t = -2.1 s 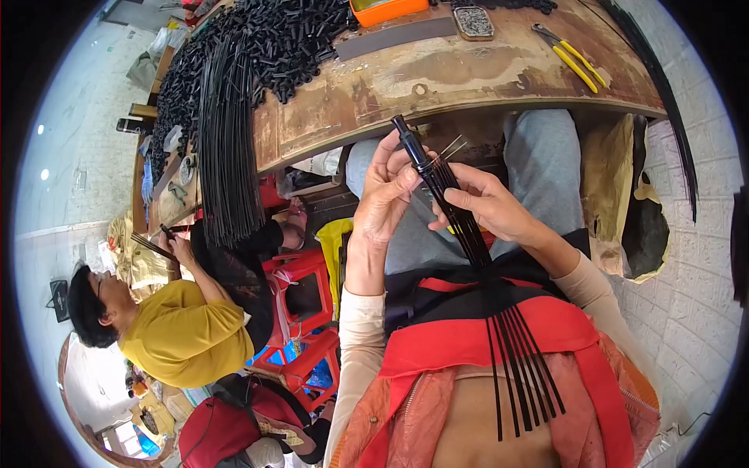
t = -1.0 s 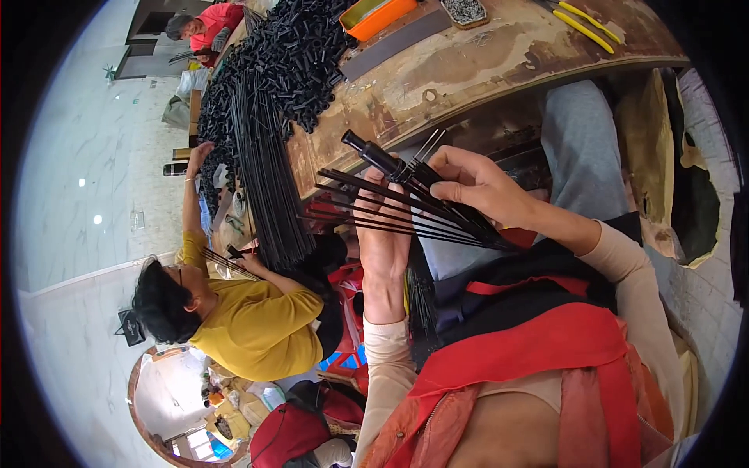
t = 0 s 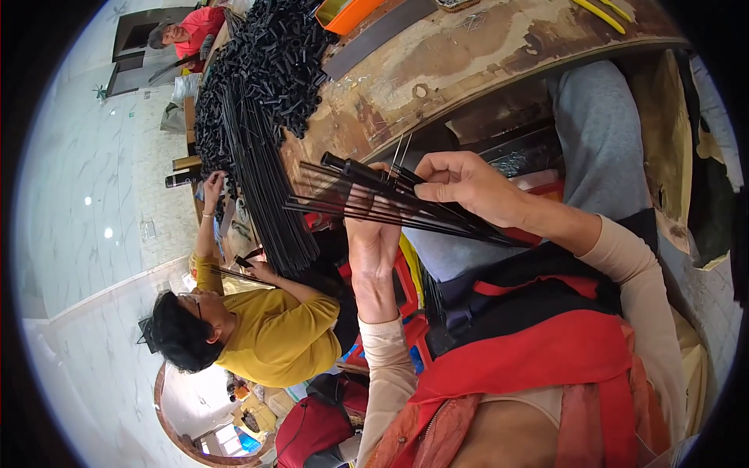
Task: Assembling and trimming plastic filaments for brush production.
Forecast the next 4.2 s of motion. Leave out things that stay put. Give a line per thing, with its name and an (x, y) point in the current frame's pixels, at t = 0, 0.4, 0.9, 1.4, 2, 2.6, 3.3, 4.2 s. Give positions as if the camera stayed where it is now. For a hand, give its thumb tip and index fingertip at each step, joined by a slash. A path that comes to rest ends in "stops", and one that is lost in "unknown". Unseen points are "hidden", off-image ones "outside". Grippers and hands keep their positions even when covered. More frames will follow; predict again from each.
black rib bundle with tubular hub: (419, 204) (426, 211) (427, 216) (433, 217) (431, 212) (434, 216) (435, 218) (414, 192)
left hand: (388, 199)/(375, 165) (391, 203)/(387, 173) (392, 214)/(390, 173) (384, 201)/(398, 176) (412, 187)/(399, 173) (403, 183)/(401, 167) (418, 177)/(412, 163) (423, 176)/(432, 169)
right hand: (420, 194)/(413, 191) (421, 196)/(414, 195) (430, 203)/(423, 201) (435, 206)/(427, 203) (430, 196)/(426, 188) (426, 186)/(420, 177) (431, 186)/(424, 178) (438, 187)/(414, 184)

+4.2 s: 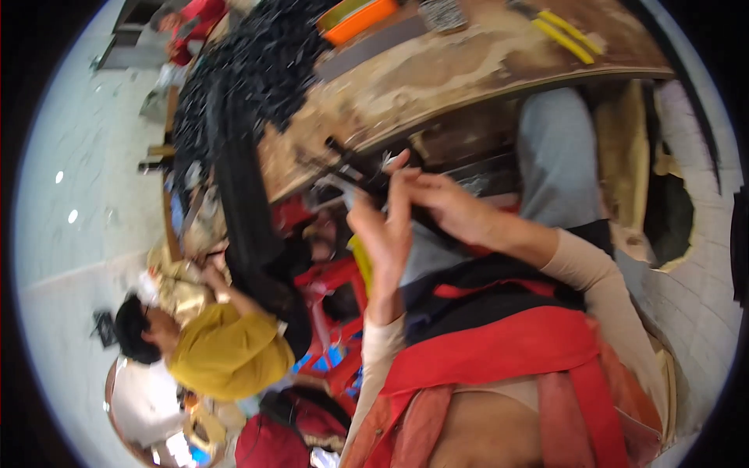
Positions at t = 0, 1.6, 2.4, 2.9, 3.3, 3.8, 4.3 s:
black rib bundle with tubular hub: (384, 191) (427, 194) (420, 186) (418, 187) (423, 189) (421, 193) (419, 200)
yellow-handled pliers: (557, 29) (465, 210) (472, 191) (469, 210) (475, 200) (462, 213) (456, 226)
left hand: (394, 175)/(402, 171) (455, 201)/(460, 173) (441, 191)/(452, 162) (433, 189)/(449, 158) (440, 194)/(453, 171) (436, 200)/(449, 194) (431, 202)/(446, 204)
right hand: (405, 188)/(383, 186) (501, 210)/(484, 177) (519, 190)/(497, 154) (517, 212)/(506, 181) (507, 193)/(492, 168) (503, 203)/(519, 196) (494, 218)/(514, 214)

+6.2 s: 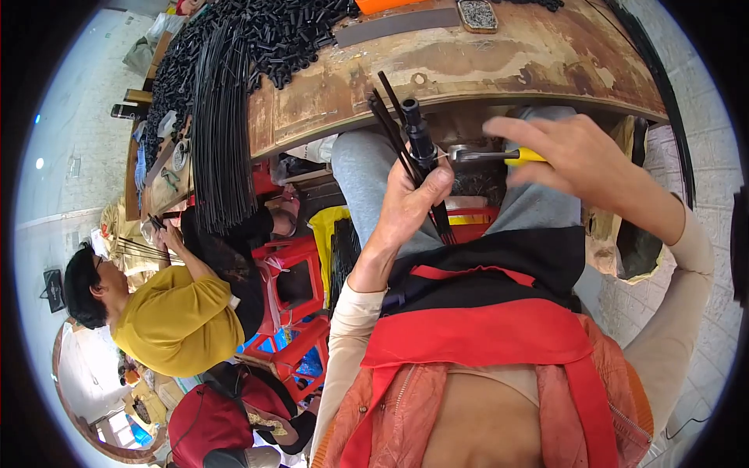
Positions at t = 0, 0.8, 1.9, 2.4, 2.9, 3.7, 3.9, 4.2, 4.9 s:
black rib bundle with tubular hub: (424, 164) (424, 156) (426, 160) (431, 160) (434, 165) (406, 141) (398, 133) (400, 133) (407, 151)
yellow-handled pliers: (508, 156) (499, 159) (502, 173) (505, 171) (505, 183) (502, 29) (489, 16) (463, 20) outside
left hand: (447, 170)/(440, 169) (452, 154)/(448, 128) (460, 167)/(464, 143) (468, 169)/(467, 146) (466, 172)/(464, 159) (430, 130)/(431, 119) (421, 122)/(424, 115) (424, 121)/(427, 116) (431, 135)/(433, 128)
right hand: (527, 182)/(499, 135) (513, 186)/(504, 143) (515, 216)/(515, 216) (519, 192)/(505, 160) (504, 191)/(500, 187) (498, 72)/(495, 64) (493, 30)/(497, 27) (486, 19)/(481, 15) (483, 9)/(491, 11)

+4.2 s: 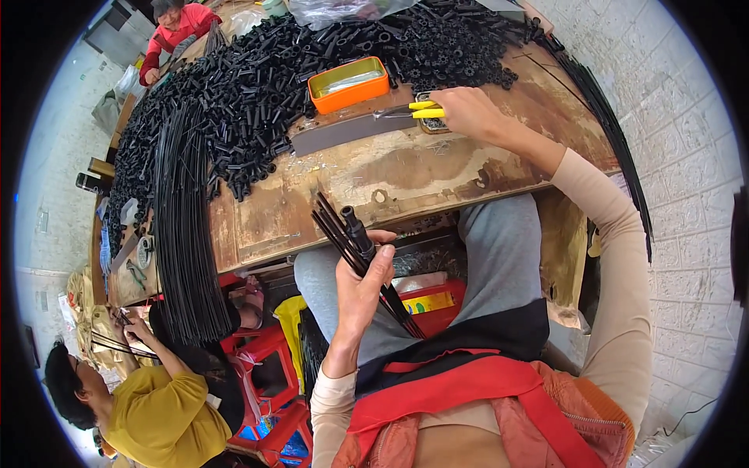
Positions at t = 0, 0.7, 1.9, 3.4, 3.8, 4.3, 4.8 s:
black rib bundle with tubular hub: (366, 260) (375, 282) (400, 314) (392, 313) (394, 314) (384, 312) (391, 299)
yellow-handled pliers: (419, 111) (432, 72) (453, 239) (456, 306) (461, 309) (452, 322) (464, 288)
left hand: (389, 247)/(391, 238) (398, 266)/(399, 256) (379, 314)/(412, 254) (362, 302)/(412, 288) (366, 301)/(417, 292) (351, 301)/(406, 288) (368, 287)/(410, 275)
right hand: (442, 109)/(437, 104) (439, 97)/(446, 97) (425, 286)/(403, 270) (468, 320)/(455, 307) (475, 322)/(466, 307) (468, 332)/(445, 325) (478, 305)/(457, 278)

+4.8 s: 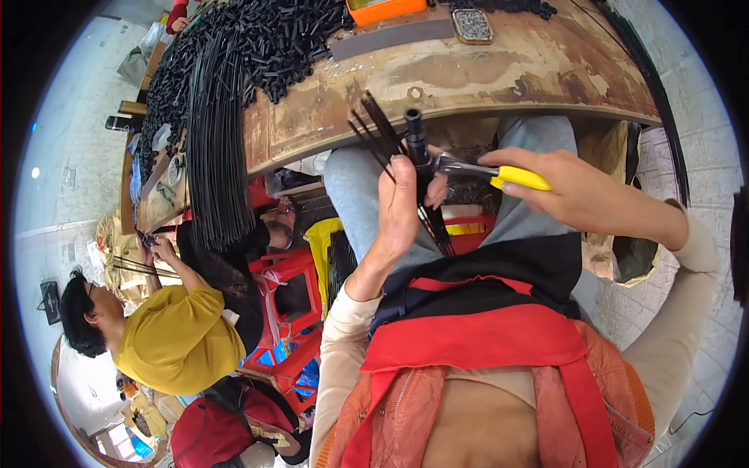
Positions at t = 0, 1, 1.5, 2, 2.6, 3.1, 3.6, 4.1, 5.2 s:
black rib bundle with tubular hub: (421, 178) (503, 167) (511, 187) (479, 201) (472, 209) (481, 198) (476, 169) (493, 179) (498, 199)
yellow-handled pliers: (497, 174) (493, 83) stops
small black plastic ring cap: hidden hidden hidden hidden hidden hidden (548, 16) (524, 98) (531, 130)
left hand: (397, 157)/(442, 159) (307, 175)/(346, 146) (451, 192)/(468, 192) (479, 180)/(474, 165) (468, 183)/(457, 177) (477, 189)/(481, 182) (473, 147)/(472, 142) (509, 163)/(517, 132) (517, 161)/(521, 144)
right hand: (512, 194)/(491, 166) (575, 189)/(574, 148) (524, 193)/(524, 154) (492, 180)/(490, 162) (486, 198)/(497, 177) (499, 181)/(510, 162) (544, 23)/(553, 16) (539, 100)/(530, 88) (547, 152)/(539, 130)

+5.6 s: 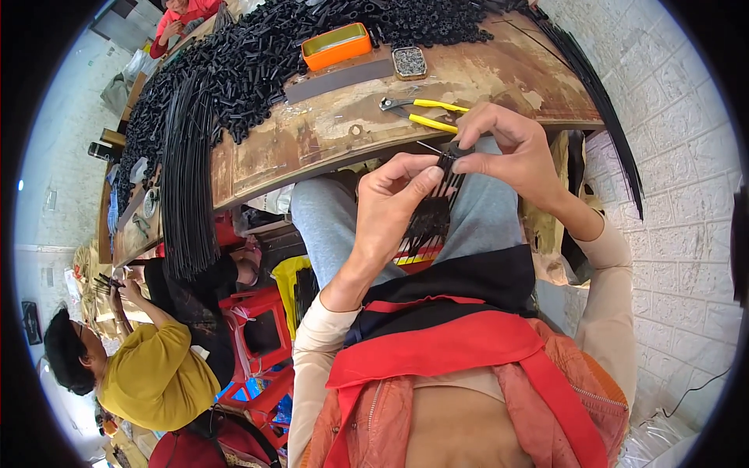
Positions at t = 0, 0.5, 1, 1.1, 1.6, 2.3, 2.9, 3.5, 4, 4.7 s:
black rib bundle with tubular hub: (433, 211) (431, 214) (382, 187) (368, 193) (362, 197) (351, 206) (333, 205) (345, 228) (342, 238) (357, 249)
yellow-handled pliers: (425, 112) (425, 112) (425, 112) (425, 112) (425, 112) (425, 112) (416, 111) (406, 169) (404, 181) (401, 191)
small black plastic ring cap: (456, 150) (451, 154) (339, 143) (335, 145) (327, 134) (305, 147) (311, 165) (323, 188) (307, 197) (342, 211)
left hand: (438, 173)/(443, 160) (434, 171)/(437, 163) (367, 164)/(335, 138) (360, 169)/(329, 138) (345, 157)/(324, 127) (312, 153)/(305, 127) (323, 167)/(334, 157) (340, 188)/(338, 188) (335, 195)/(320, 186) (372, 215)/(370, 181)
right hand: (462, 170)/(468, 149) (460, 178)/(462, 154) (390, 198)/(386, 187) (378, 205)/(377, 198) (361, 203)/(362, 201) (354, 206)/(353, 207) (421, 131)/(425, 112) (407, 178)/(396, 169) (413, 192)/(392, 164) (420, 191)/(385, 166)

